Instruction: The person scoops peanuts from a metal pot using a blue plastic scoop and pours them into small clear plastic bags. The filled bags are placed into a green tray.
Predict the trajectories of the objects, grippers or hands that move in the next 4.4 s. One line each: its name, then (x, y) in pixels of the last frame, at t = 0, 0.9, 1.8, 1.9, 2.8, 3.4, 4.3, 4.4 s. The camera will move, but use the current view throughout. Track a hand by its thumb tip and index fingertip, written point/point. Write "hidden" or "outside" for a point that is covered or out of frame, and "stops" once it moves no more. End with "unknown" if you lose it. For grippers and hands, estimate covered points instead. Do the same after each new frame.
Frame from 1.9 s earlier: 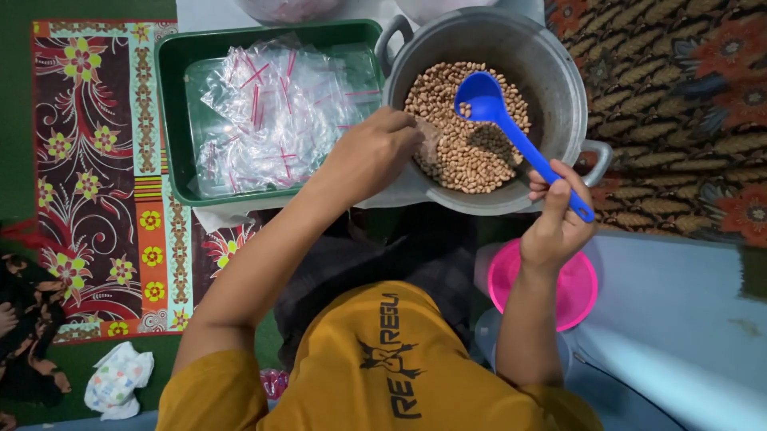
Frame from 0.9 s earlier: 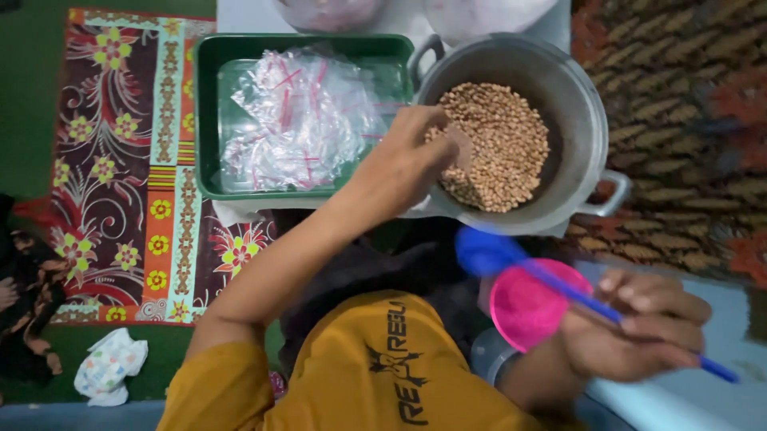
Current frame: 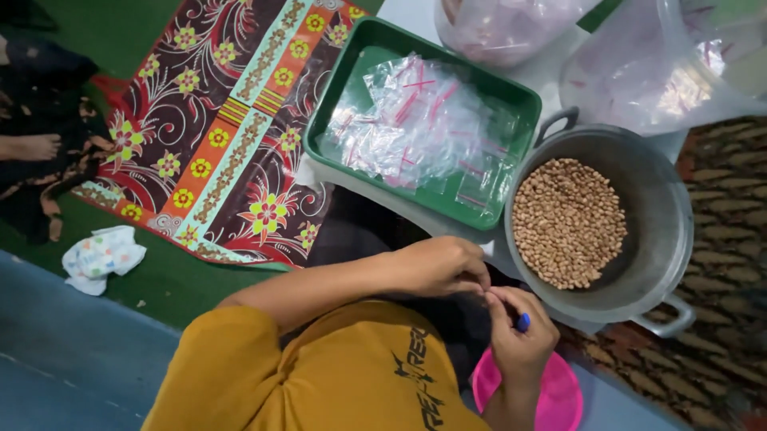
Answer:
blue plastic scoop: (521, 324) (517, 327) (516, 312) (516, 310) (510, 317) (498, 328) (493, 316) (494, 315)
small clear zip bag: (489, 291) (534, 221) hidden hidden hidden hidden hidden hidden
small clear zip bag: hidden hidden hidden hidden (408, 90) (481, 283) (483, 276) (476, 271)
left hand: (482, 296)/(485, 291) (530, 210)/(526, 218) (415, 133)/(404, 101) (408, 128)/(392, 94) (395, 85)/(405, 88) (475, 298)/(489, 271) (469, 279)/(471, 278) (470, 284)/(467, 283)
right hand: (493, 291)/(491, 294) (521, 291)/(536, 278) (493, 283)/(492, 280) (490, 284)/(489, 281) (490, 285)/(493, 281) (503, 289)/(499, 283) (470, 282)/(480, 280) (471, 281)/(475, 282)

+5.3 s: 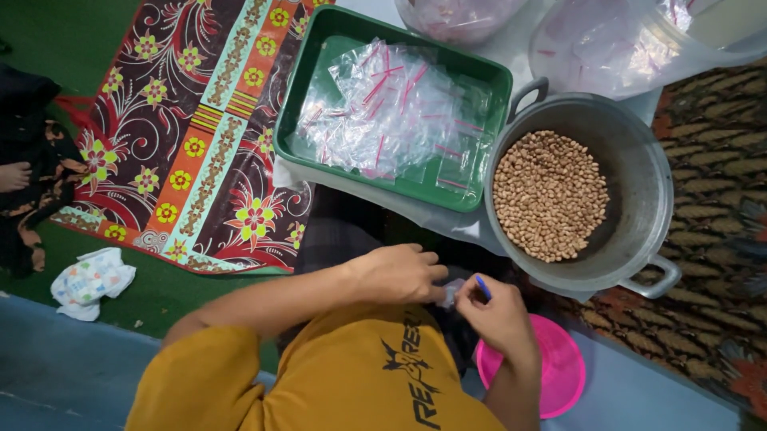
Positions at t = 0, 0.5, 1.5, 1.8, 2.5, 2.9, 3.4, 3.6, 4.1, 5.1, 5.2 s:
blue plastic scoop: (483, 290) (609, 257) (617, 215) (618, 215) (622, 216) (616, 218) (604, 207) (593, 218) (597, 214) stops
small clear zip bag: (452, 292) (468, 239) (530, 180) stops
left hand: (429, 297)/(439, 295) (447, 247)/(451, 242) (511, 177)/(514, 178) (508, 175)/(512, 175) (508, 177)/(517, 172) (515, 178)/(524, 167) (514, 172)/(521, 158) (515, 173)/(519, 157) (508, 173)/(519, 158) (511, 175)/(518, 162) (513, 177)/(519, 162)
right hand: (463, 297)/(469, 305) (703, 313)/(659, 285) (650, 276)/(640, 255) (650, 277)/(639, 255) (646, 277)/(639, 256) (652, 283)/(641, 260) (604, 283)/(607, 261) (600, 256)/(596, 239) (620, 265)/(615, 247) (637, 286)/(629, 264) (629, 290)/(626, 268)

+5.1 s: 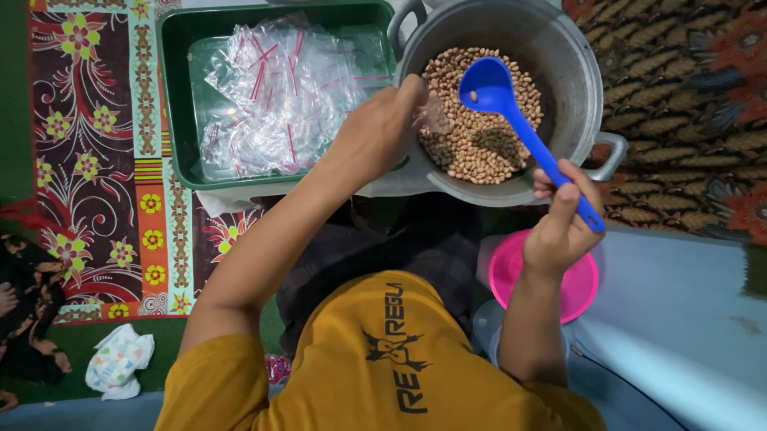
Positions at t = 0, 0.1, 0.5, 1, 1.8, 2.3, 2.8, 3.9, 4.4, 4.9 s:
blue plastic scoop: (523, 128) (513, 129) (523, 147) (512, 241) (483, 238) (492, 231) (488, 239) (460, 223) (467, 236) (469, 228)
small clear zip bag: (431, 113) (432, 113) (433, 116) (470, 218) (440, 229) (383, 40) hidden hidden hidden hidden
small clear zip bag: hidden hidden hidden hidden hidden hidden hidden (339, 78) (373, 130) (431, 227)
left hand: (417, 121)/(414, 106) (420, 122)/(414, 105) (423, 120)/(427, 108) (469, 235)/(468, 224) (435, 234)/(436, 227) (389, 7)/(390, 12) (358, 133)/(361, 87) (335, 94)/(331, 67) (356, 141)/(369, 119) (415, 247)/(427, 222)
right hand: (571, 186)/(563, 164) (563, 194)/(559, 170) (590, 245)/(560, 213) (461, 226)/(472, 205) (448, 228)/(448, 233) (457, 212)/(458, 210) (455, 219)/(454, 219) (428, 225)/(427, 220) (434, 228)/(438, 203) (440, 213)/(439, 214)

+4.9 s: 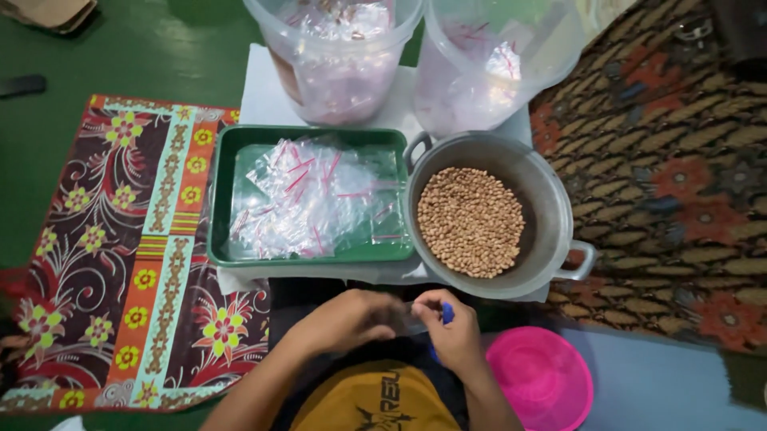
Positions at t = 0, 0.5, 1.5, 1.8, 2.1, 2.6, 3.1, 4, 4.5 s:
blue plastic scoop: (445, 321) (459, 324) (426, 345) (426, 346) (427, 341) (427, 340) (420, 324) (458, 324) (505, 243)
small clear zip bag: (410, 318) (405, 300) (407, 306) (390, 306) (396, 307) (395, 309) (398, 316) (382, 308) (383, 303)
left hand: (393, 336)/(406, 313) (378, 291)/(381, 295) (395, 321)/(396, 319) (399, 326)/(397, 322) (391, 321)/(391, 322) (393, 327)/(392, 324) (386, 334)/(388, 329) (375, 322)/(368, 323) (370, 318)/(373, 314)
right hand: (418, 305)/(417, 306) (432, 297)/(450, 293) (403, 317)/(409, 310) (396, 322)/(400, 317) (396, 319)/(400, 315) (404, 319)/(400, 315) (409, 320)/(405, 315) (550, 311)/(477, 297) (537, 287)/(535, 266)

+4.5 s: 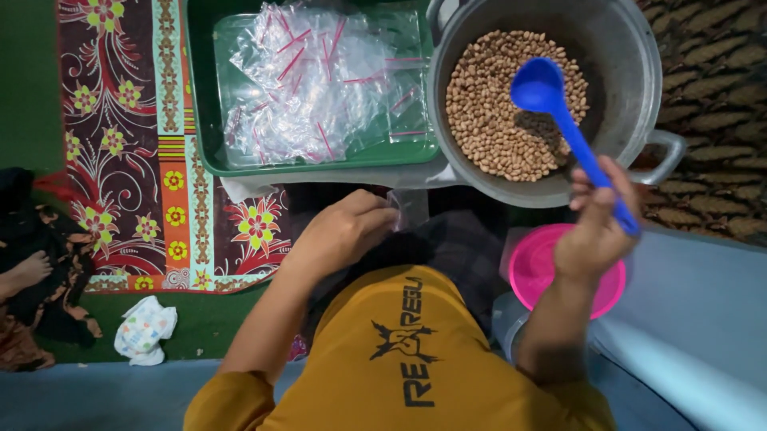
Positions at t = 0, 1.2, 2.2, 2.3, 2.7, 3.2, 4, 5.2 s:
blue plastic scoop: (569, 132) (570, 132) (597, 117) (584, 120) (556, 129) (559, 261) (511, 247) (477, 239)
small clear zip bag: (409, 208) (414, 210) (483, 87) (488, 84) (480, 92) (492, 225) (460, 224) hidden
left hand: (393, 225)/(397, 220) (401, 228)/(402, 220) (467, 103)/(468, 75) (470, 100)/(469, 68) (458, 103)/(463, 78) (487, 229)/(481, 218) (448, 222)/(448, 218) (376, 89)/(373, 63)
right hand: (606, 190)/(605, 162) (612, 188)/(606, 162) (658, 201)/(650, 166) (637, 210)/(629, 173) (569, 232)/(572, 198) (507, 251)/(519, 219) (469, 225)/(473, 216) (443, 232)/(444, 226)

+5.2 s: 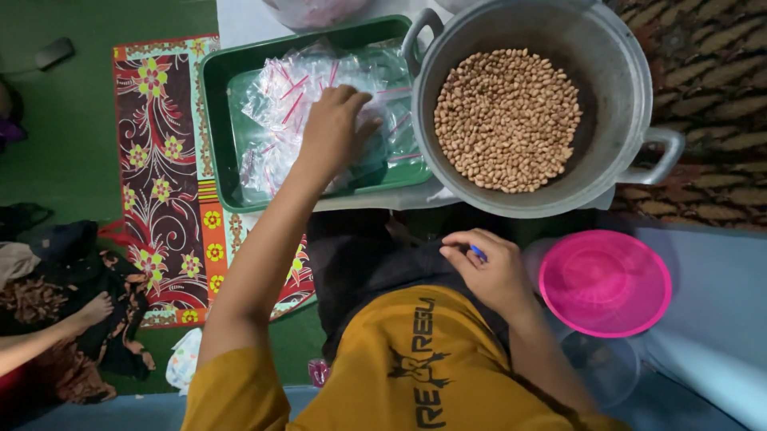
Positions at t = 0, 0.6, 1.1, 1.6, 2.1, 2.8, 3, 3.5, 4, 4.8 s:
blue plastic scoop: (478, 253) (480, 252) (464, 259) (474, 253) (478, 257) (556, 251) (600, 142) (559, 135) (570, 134) (536, 153)
small clear zip bag: hidden (377, 95) (414, 213) (427, 232) (441, 246) (421, 233) (406, 209) (423, 170) (458, 129) (460, 121)
left hand: (375, 122)/(370, 99) (374, 84)/(378, 84) (413, 241)/(410, 238) (437, 257)/(434, 251) (429, 267)/(434, 273) (406, 247)/(413, 233) (388, 215)/(389, 206) (410, 175)/(412, 173) (454, 135)/(458, 132) (452, 129)/(448, 115)
right hand: (444, 248)/(445, 242) (449, 248)/(448, 245) (421, 260)/(422, 255) (442, 248)/(442, 247) (446, 259)/(458, 262) (681, 249)/(618, 231) (656, 198)/(645, 174) (594, 174)/(583, 159) (610, 178)/(600, 163) (572, 245)/(567, 216)

